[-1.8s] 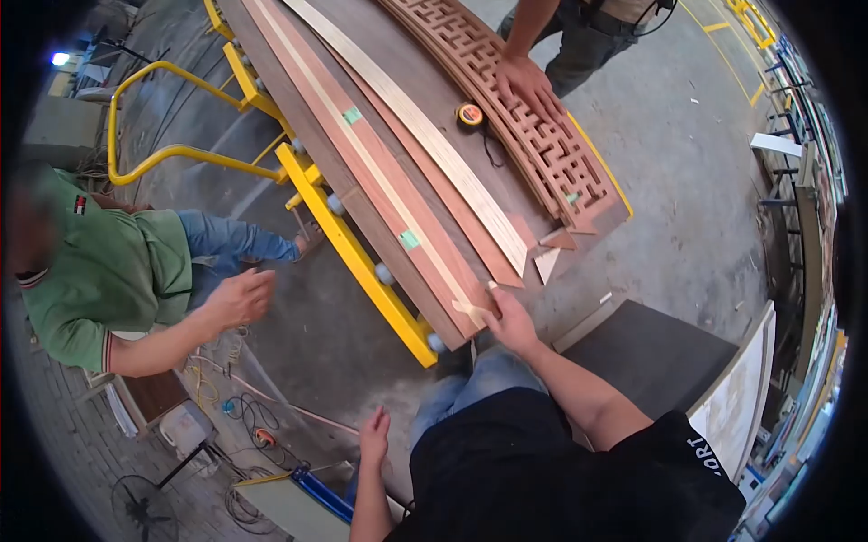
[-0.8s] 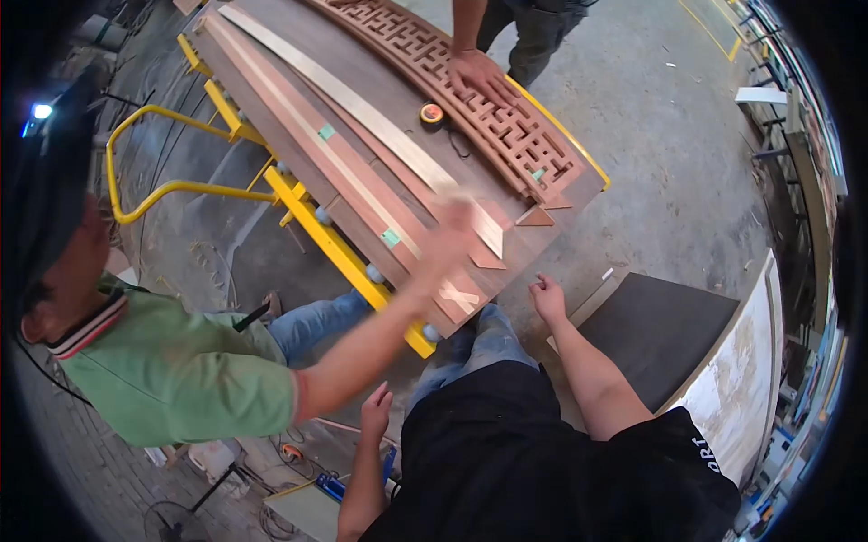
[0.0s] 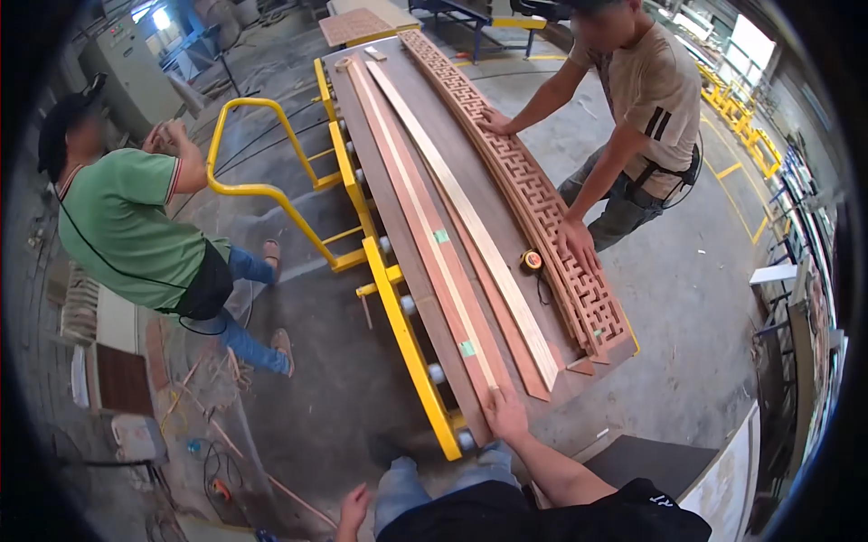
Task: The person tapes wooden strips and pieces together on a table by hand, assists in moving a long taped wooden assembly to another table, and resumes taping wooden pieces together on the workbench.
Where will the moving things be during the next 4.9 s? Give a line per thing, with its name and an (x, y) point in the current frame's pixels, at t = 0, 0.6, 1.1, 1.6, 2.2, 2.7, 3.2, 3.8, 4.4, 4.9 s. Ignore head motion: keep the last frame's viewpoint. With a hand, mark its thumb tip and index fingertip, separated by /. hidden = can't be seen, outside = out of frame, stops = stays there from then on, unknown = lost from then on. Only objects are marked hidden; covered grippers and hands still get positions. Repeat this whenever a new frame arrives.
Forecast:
left hand: (370, 496)/(366, 487) (250, 457)/(254, 455) (238, 321)/(245, 315) (183, 285)/(186, 291) (213, 138)/(217, 139) (246, 101)/(249, 103) (276, 94)/(281, 94) (353, 59)/(359, 58) (352, 53)/(357, 50) (354, 64)/(360, 61)
right hand: (488, 408)/(496, 388) (415, 400)/(433, 378) (320, 294)/(333, 279) (253, 135)/(264, 128) (277, 89)/(286, 86) (297, 77)/(306, 77) (341, 62)/(348, 61) (368, 49)/(375, 44) (369, 52)/(376, 47) (346, 63)/(353, 59)

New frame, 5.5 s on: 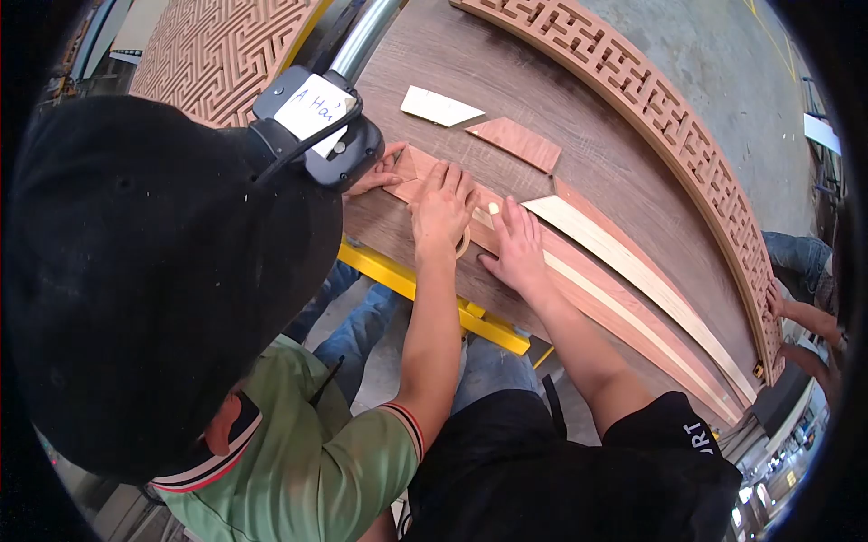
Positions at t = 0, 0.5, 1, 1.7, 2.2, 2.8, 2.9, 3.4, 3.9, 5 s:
left hand: (446, 204)/(457, 174) (455, 191)/(454, 171) (466, 197)/(466, 174) (473, 193)/(463, 175) (452, 273)/(446, 250) (402, 424)/(396, 411) (403, 422)/(397, 409) (437, 373)/(435, 356) (412, 203)/(411, 185) (480, 229)/(494, 209)
right hand: (486, 260)/(492, 215) (489, 251)/(496, 209) (490, 251)/(499, 210) (491, 251)/(497, 213) (490, 250)/(497, 212) (489, 253)/(497, 213) (488, 253)/(493, 215) (480, 246)/(487, 212) (480, 212)/(499, 184) (473, 229)/(490, 193)

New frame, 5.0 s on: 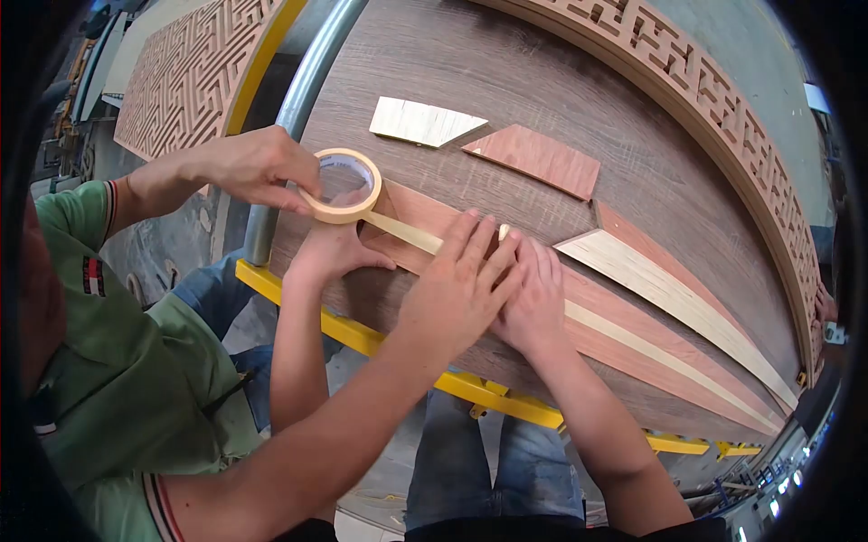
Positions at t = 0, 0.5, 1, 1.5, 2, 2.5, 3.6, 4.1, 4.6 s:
left hand: (494, 295)/(514, 262) (499, 248)/(505, 217) (499, 258)/(505, 228) (422, 217)/(427, 204) (424, 211)/(432, 200) (394, 255)/(398, 241) (407, 251)/(410, 247) (399, 240)/(406, 238) (407, 277)/(411, 254)
right hand: (486, 291)/(506, 238) (485, 289)/(499, 238) (490, 290)/(503, 242) (476, 304)/(479, 247) (477, 305)/(475, 253) (479, 300)/(489, 256) (476, 305)/(474, 251) (476, 305)/(482, 247) (477, 306)/(483, 245)

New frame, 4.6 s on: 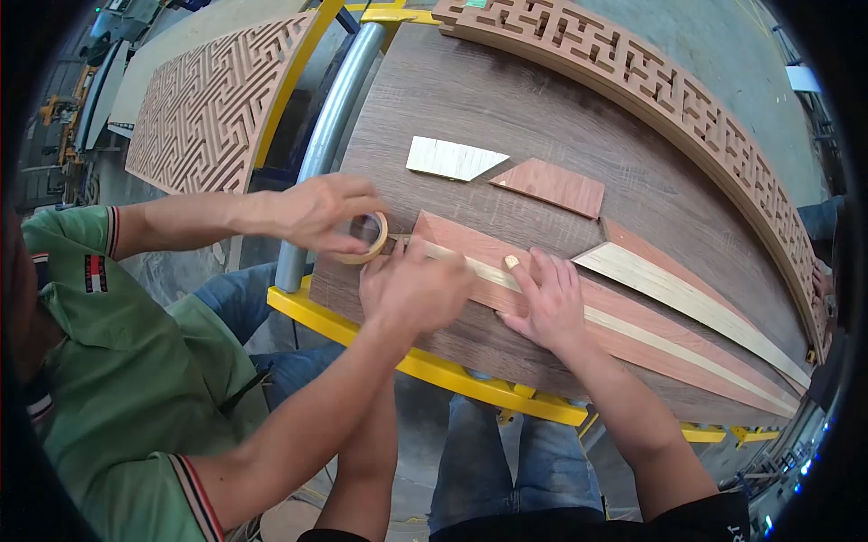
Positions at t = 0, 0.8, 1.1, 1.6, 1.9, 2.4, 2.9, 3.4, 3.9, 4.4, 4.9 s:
long taped wooden strip assembly: (599, 318) (612, 336) (610, 347) (606, 376) (623, 386) (641, 381) (640, 389) (638, 386) (660, 385) (607, 338) (607, 338)
left hand: (448, 296)/(450, 276) (398, 289)/(395, 268) (405, 304)/(435, 291) (515, 353)/(545, 350) (409, 374)/(417, 359) (507, 366)/(529, 338) (506, 385)/(524, 354) (541, 358)/(546, 347) (629, 408)/(665, 366) (626, 385)/(661, 350) (622, 379)/(630, 321)
right hand: (509, 317)/(513, 263) (504, 300)/(530, 238) (534, 329)/(532, 273) (558, 386)/(540, 354) (556, 378)/(559, 343) (525, 356)/(534, 328) (515, 369)/(521, 342) (708, 420)/(709, 422) (698, 410)/(717, 416) (699, 407)/(716, 374) (637, 393)/(660, 351)

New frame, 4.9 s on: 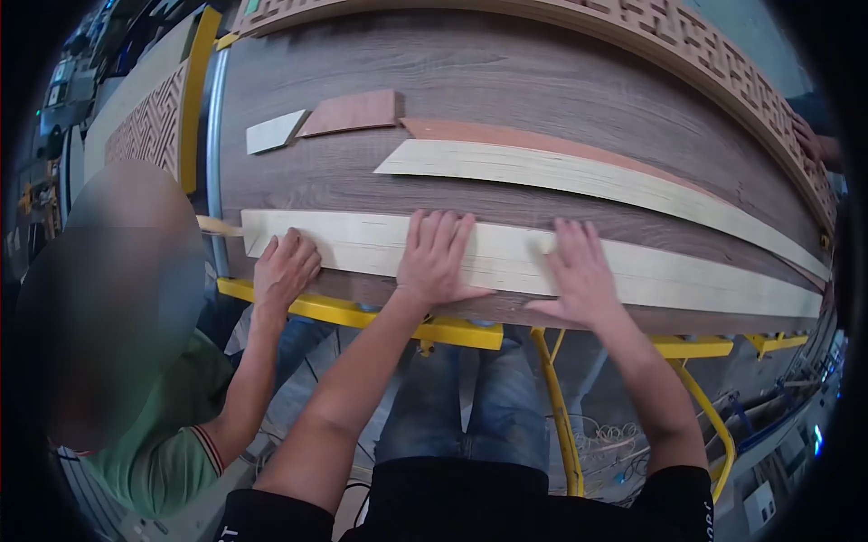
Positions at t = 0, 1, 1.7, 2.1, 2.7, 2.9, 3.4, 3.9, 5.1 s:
left hand: (494, 286)/(466, 215) (420, 281)/(379, 209) (423, 284)/(378, 214) (375, 245)/(359, 225) (347, 273)/(298, 242) (386, 270)/(376, 232) (418, 246)/(424, 235) (524, 263)/(518, 242) (663, 532)/(661, 525)
right hand: (530, 302)/(542, 244) (496, 291)/(503, 237) stops

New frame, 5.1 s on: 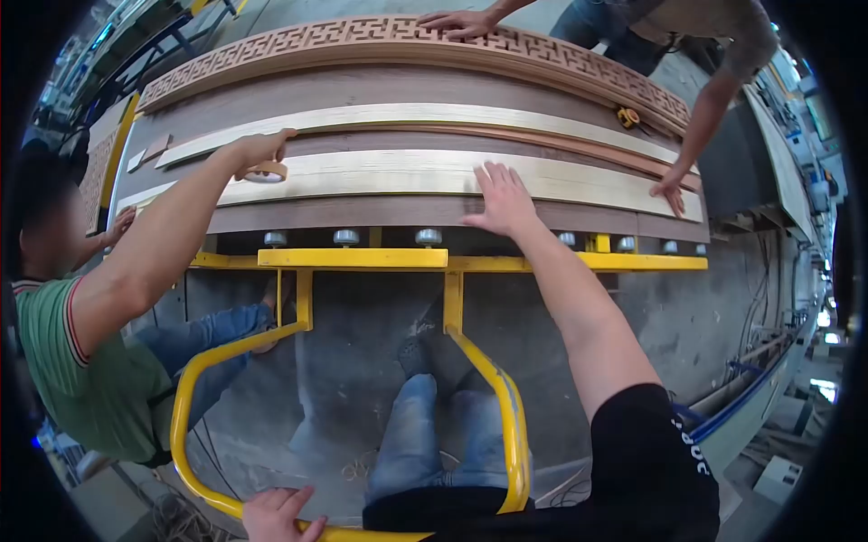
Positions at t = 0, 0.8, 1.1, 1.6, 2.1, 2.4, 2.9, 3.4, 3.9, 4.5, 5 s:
left hand: (322, 504)/(303, 479) (405, 333)/(390, 302) (412, 190)/(397, 139) (413, 189)/(393, 141) (412, 191)/(392, 141) (413, 187)/(394, 138) (485, 184)/(455, 142) (471, 168)/(461, 145) (589, 187)/(574, 155) stops
right hand: (465, 218)/(479, 167) (465, 193)/(468, 146) (463, 191)/(466, 145) (462, 191)/(463, 145) (461, 192)/(464, 146) (462, 190)/(464, 146) (469, 185)/(469, 148) (603, 209)/(605, 170) (603, 205)/(609, 167) (639, 210)/(639, 174) (639, 212)/(640, 176)

